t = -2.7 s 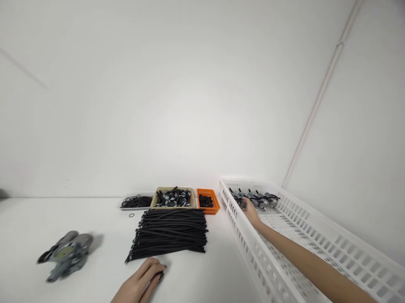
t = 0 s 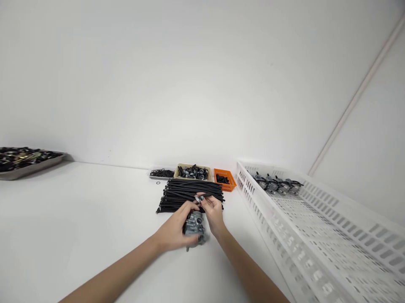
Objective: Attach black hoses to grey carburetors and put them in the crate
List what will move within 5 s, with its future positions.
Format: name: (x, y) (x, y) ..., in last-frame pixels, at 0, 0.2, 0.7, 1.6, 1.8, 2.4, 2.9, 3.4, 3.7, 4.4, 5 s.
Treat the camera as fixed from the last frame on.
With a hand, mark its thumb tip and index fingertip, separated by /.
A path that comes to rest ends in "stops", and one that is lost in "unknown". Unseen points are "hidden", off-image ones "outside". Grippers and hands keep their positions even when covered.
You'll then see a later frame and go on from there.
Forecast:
left hand: (198, 231)/(201, 211) (198, 233)/(198, 211) (196, 221)/(195, 211) stops
right hand: (200, 196)/(198, 193) (200, 200)/(197, 196) (200, 206)/(197, 201) (200, 206)/(199, 203) (198, 207)/(200, 204) (202, 209)/(198, 203) (197, 213)/(193, 203) (201, 211)/(198, 205) (201, 212)/(199, 206) (197, 212)/(194, 203) (202, 210)/(196, 203)

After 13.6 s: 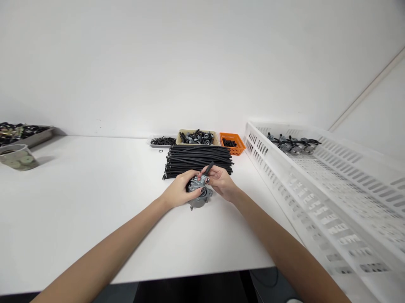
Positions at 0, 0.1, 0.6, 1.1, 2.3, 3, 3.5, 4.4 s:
right hand: (204, 180)/(203, 173) (204, 180)/(202, 173) (202, 180)/(202, 172) (207, 169)/(207, 164) (204, 170)/(207, 167) (205, 175)/(205, 169) stops

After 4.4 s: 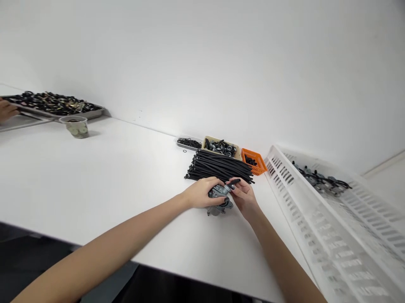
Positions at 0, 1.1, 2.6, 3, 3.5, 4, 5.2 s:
grey carburetor: (218, 199) (217, 201) (179, 147) (182, 130) (225, 101) (225, 97) (242, 72)
metal cap with black elbow: (232, 184) (233, 182) (171, 123) (168, 102) (221, 48) (215, 19) (238, 2)
black hose: hidden hidden (267, 123) (312, 130) (366, 122) (384, 139) (385, 176)
left hand: (224, 199)/(227, 188) (222, 181)/(230, 190) (171, 135)/(185, 138) (173, 113)/(187, 117) (232, 72)/(224, 81) (227, 63)/(218, 65) (275, 60)/(224, 46)
right hand: (232, 186)/(231, 180) (225, 185)/(224, 183) (265, 129)/(264, 118) (267, 121)/(264, 123) (310, 104)/(296, 118) (288, 125)/(286, 120) (283, 128)/(284, 137)

